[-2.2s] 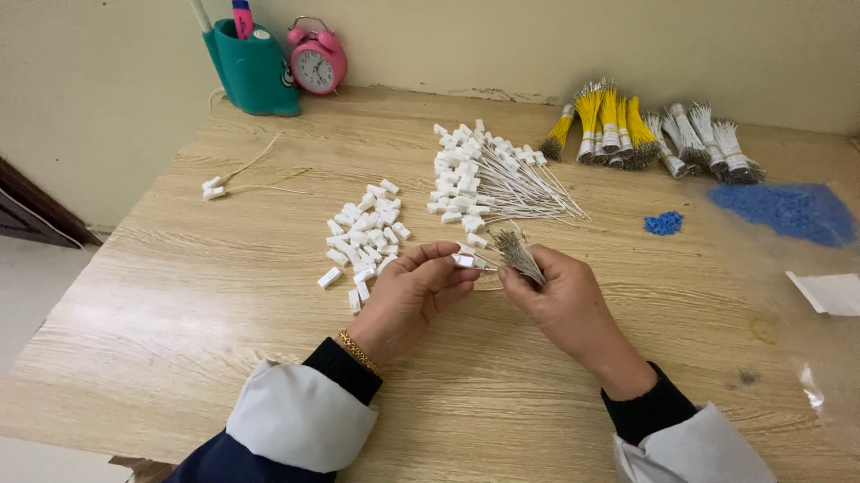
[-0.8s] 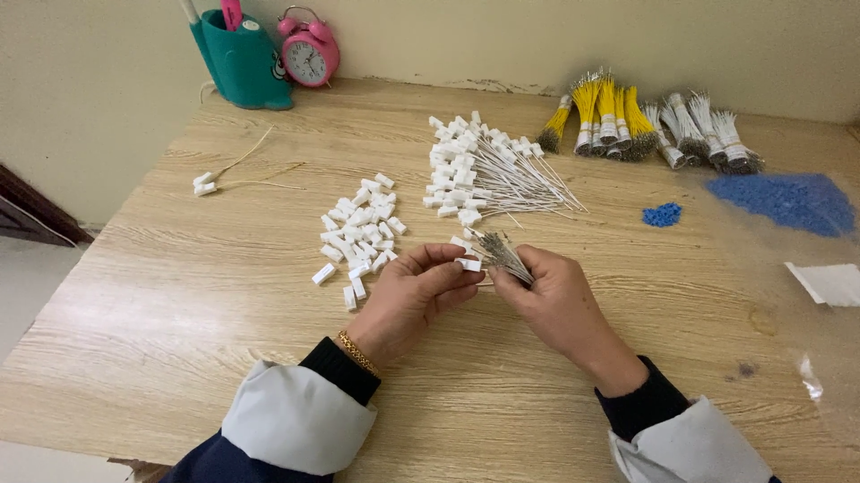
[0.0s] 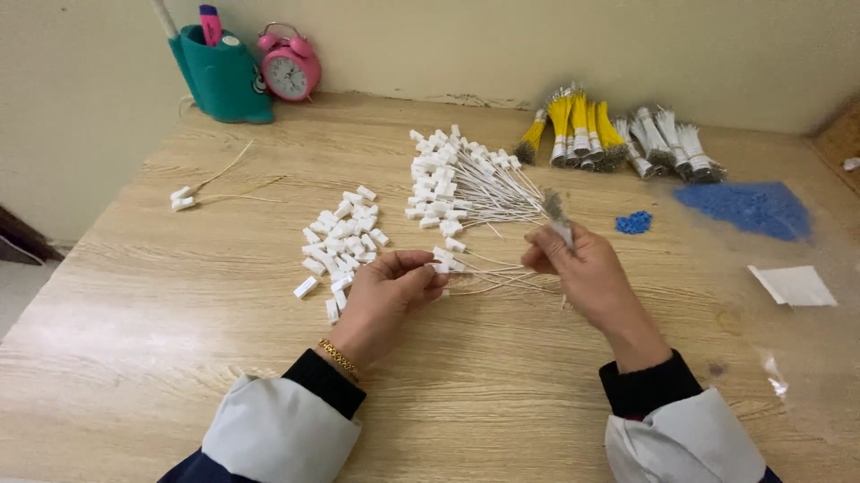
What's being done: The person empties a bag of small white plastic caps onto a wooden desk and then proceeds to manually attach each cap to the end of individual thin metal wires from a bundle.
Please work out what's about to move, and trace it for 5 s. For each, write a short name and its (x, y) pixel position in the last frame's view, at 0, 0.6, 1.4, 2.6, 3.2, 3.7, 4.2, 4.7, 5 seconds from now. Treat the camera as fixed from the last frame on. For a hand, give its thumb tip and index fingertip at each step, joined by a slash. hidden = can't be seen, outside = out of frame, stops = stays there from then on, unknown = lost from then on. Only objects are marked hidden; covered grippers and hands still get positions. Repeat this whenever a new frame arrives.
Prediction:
bundle of thin metal-tipped wires: (558, 220) (475, 274) (492, 261) (500, 259) (490, 266) (490, 265) (484, 273) (478, 277) (477, 279)
small white plastic cap: (441, 268) (439, 278) (438, 291) (438, 291) hidden hidden hidden hidden hidden
small white plastic cap: (332, 310) (332, 310) (332, 310) (400, 273) (434, 277) (435, 279) (438, 282) stops
left hand: (434, 271)/(432, 259) (460, 277)/(461, 280) (435, 281)/(433, 260) (405, 287)/(409, 258) (436, 290)/(441, 270) (440, 292)/(445, 270) (449, 294)/(451, 272) stops
right hand: (537, 230)/(533, 246) (461, 281)/(470, 321) (473, 279)/(479, 289) (478, 284)/(480, 283) (479, 288)/(478, 292) (482, 287)/(488, 294) (475, 292)/(485, 296) (468, 299)/(472, 295) (465, 301)/(466, 294)

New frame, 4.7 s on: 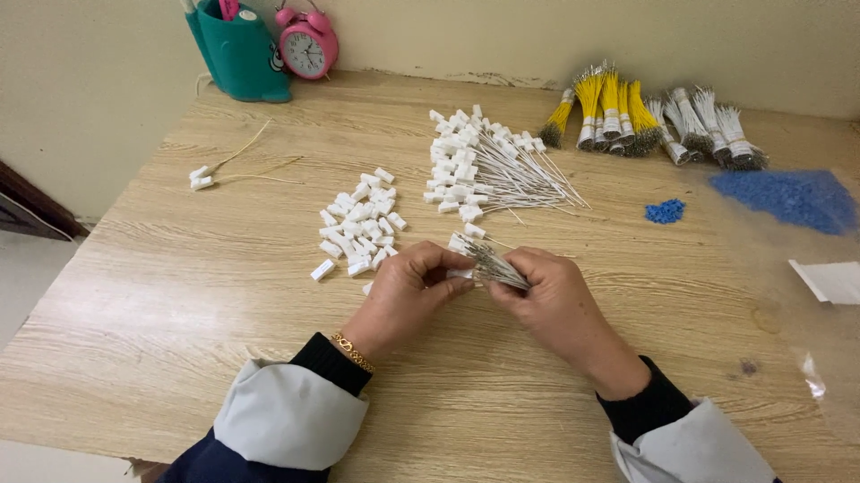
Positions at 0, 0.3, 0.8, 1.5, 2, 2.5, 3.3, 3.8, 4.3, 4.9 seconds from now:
bundle of thin metal-tipped wires: (499, 266) (498, 267) (552, 221) (495, 266) (506, 251) (500, 257) (490, 268) (498, 258) (505, 258) (512, 255)
small white plastic cap: (368, 287) (368, 287) (368, 287) (368, 287) (368, 287) (368, 287) (368, 287) (368, 287) (350, 277) (451, 272)
left hand: (469, 285)/(471, 264) (472, 284)/(474, 265) (463, 278)/(465, 263) (469, 259)/(472, 258) (465, 258)/(470, 258) (475, 255)/(503, 234) (458, 270)/(457, 272) (454, 269)/(452, 278) (373, 280)/(374, 261) (442, 272)/(453, 257)
right hand: (487, 287)/(491, 284) (484, 289)/(485, 282) (535, 241)/(530, 257) (487, 274)/(496, 305) (495, 260)/(501, 292) (468, 320)/(476, 328) (476, 272)/(490, 304) (480, 271)/(488, 284) (490, 276)/(500, 290) (491, 264)/(493, 270)

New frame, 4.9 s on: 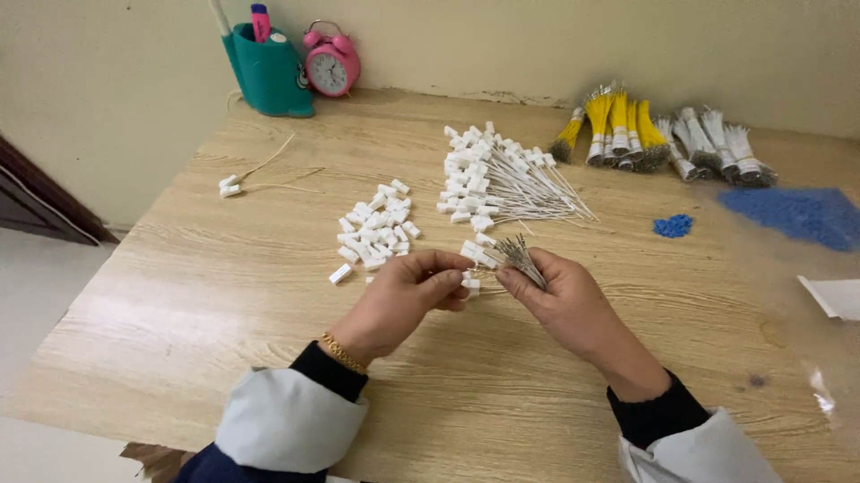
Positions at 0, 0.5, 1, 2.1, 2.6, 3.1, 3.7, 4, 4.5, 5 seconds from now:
bundle of thin metal-tipped wires: (523, 262) (526, 264) (522, 265) (508, 271) (506, 270) (573, 237) (523, 264) (523, 262) stops
small white plastic cap: (340, 274) (340, 274) (340, 274) (340, 274) (340, 274) (340, 274) (340, 274) (363, 262) (405, 242) (472, 256)
left hand: (456, 277)/(467, 263) (457, 258)/(472, 262) (456, 256)/(472, 267) (465, 258)/(474, 267) (469, 256)/(477, 265) (469, 256)/(470, 258) (479, 273)/(480, 270) (370, 270)/(352, 244) (413, 254)/(410, 235) (464, 251)/(466, 245)
right hand: (503, 270)/(505, 276) (505, 277)/(512, 285) (506, 283)/(516, 292) (494, 287)/(504, 290) (487, 283)/(491, 282) (553, 240)/(555, 267) (502, 272)/(508, 292) (508, 270)/(516, 289) (512, 268)/(515, 278) (507, 272)/(511, 275)

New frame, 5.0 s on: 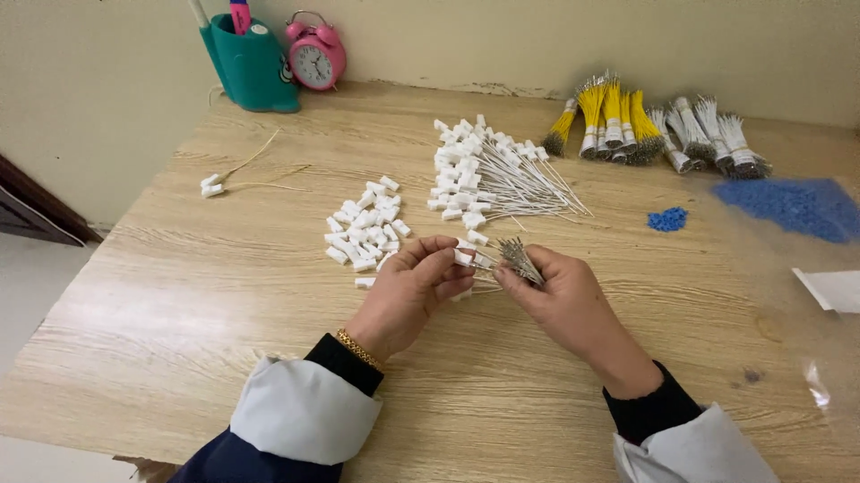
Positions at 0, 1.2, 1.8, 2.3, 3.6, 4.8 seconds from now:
bundle of thin metal-tipped wires: (521, 262) (508, 267) (513, 260) (570, 230) (514, 256) (513, 265)
small white plastic cap: (462, 258) (471, 265) (477, 264) (463, 280) hidden hidden
small white plastic cap: (364, 282) (364, 282) (364, 282) hidden hidden (469, 263)
left hand: (453, 252)/(456, 246) (465, 263)/(467, 253) (469, 265)/(469, 253) (423, 259)/(426, 237) (475, 266)/(480, 265) (461, 251)/(463, 251)
right hand: (499, 273)/(503, 276) (497, 285)/(499, 280) (505, 276)/(500, 277) (556, 228)/(546, 244) (498, 264)/(502, 276) (496, 280)/(512, 288)

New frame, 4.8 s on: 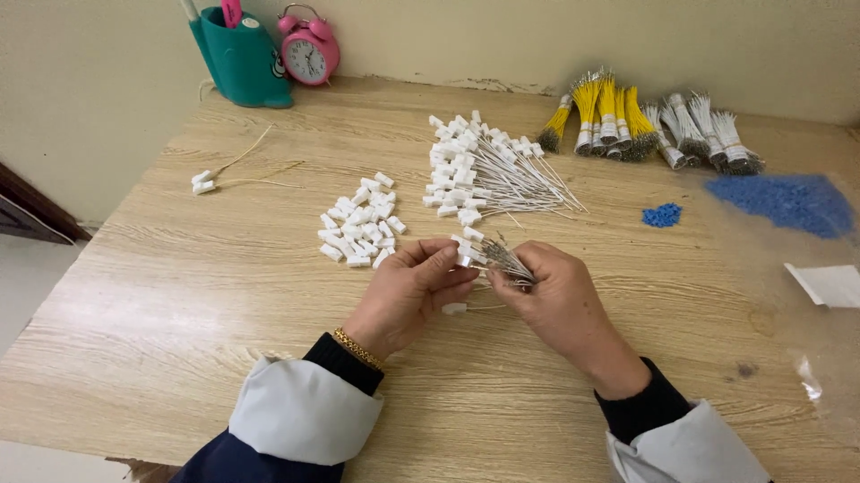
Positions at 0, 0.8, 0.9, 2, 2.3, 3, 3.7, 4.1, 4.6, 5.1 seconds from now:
bundle of thin metal-tipped wires: (508, 262) (500, 265) (497, 265) (534, 234) (503, 255) (489, 267) (509, 258) (506, 259) stops
small white plastic cap: hidden (391, 253) (391, 253) hidden hidden hidden (451, 264) (452, 260) (456, 262) (458, 263)
left hand: (456, 249)/(458, 248) (463, 255)/(463, 254) (464, 255)/(462, 254) (394, 265)/(399, 258) (443, 264)/(445, 253) (471, 273)/(473, 273) (444, 257)/(450, 247) (441, 250)/(444, 248) (448, 251)/(448, 251) (451, 254)/(449, 257)
right hand: (491, 277)/(507, 285) (480, 280)/(487, 277) (482, 281)/(487, 277) (516, 245)/(511, 256) (493, 263)/(491, 275) (478, 278)/(480, 282) (485, 273)/(490, 274) (488, 276)/(490, 282) (484, 275)/(491, 275) (488, 276)/(496, 274)

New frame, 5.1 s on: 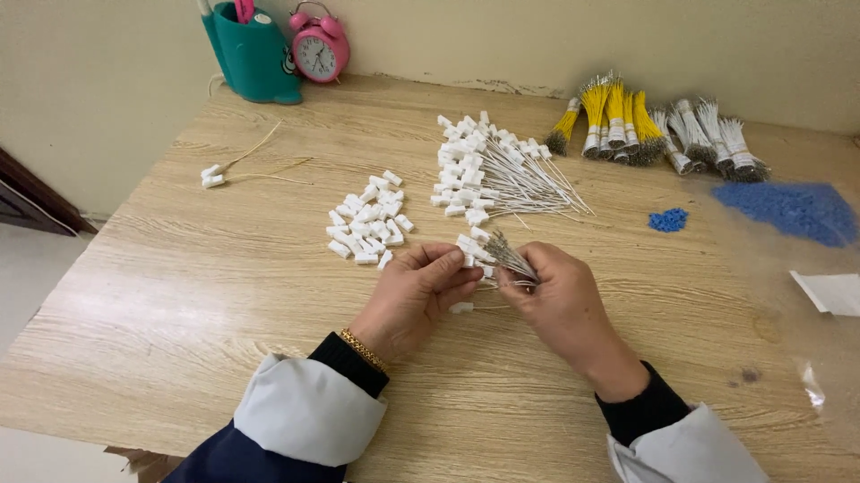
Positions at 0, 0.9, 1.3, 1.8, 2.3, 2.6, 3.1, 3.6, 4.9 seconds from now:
bundle of thin metal-tipped wires: (512, 259) (500, 266) (502, 261) (522, 245) (505, 256) (496, 267) (512, 256) (509, 265) (505, 263)
small white plastic cap: (384, 259) (384, 259) hidden hidden hidden hidden hidden (462, 259) (469, 263)
left hand: (461, 253)/(459, 255) (471, 259)/(466, 259) (445, 249)/(438, 233) (395, 261)/(387, 257) (462, 260)/(469, 249) (473, 263)/(476, 259) (471, 261)/(474, 258) (452, 247)/(458, 246) (459, 255)/(460, 249)
right hand: (497, 274)/(506, 273) (492, 282)/(492, 274) (502, 277)/(496, 269) (515, 253)/(513, 256) (497, 264)/(495, 280) (486, 272)/(489, 287) (491, 271)/(493, 271) (493, 278)/(499, 273) (494, 281)/(500, 277)

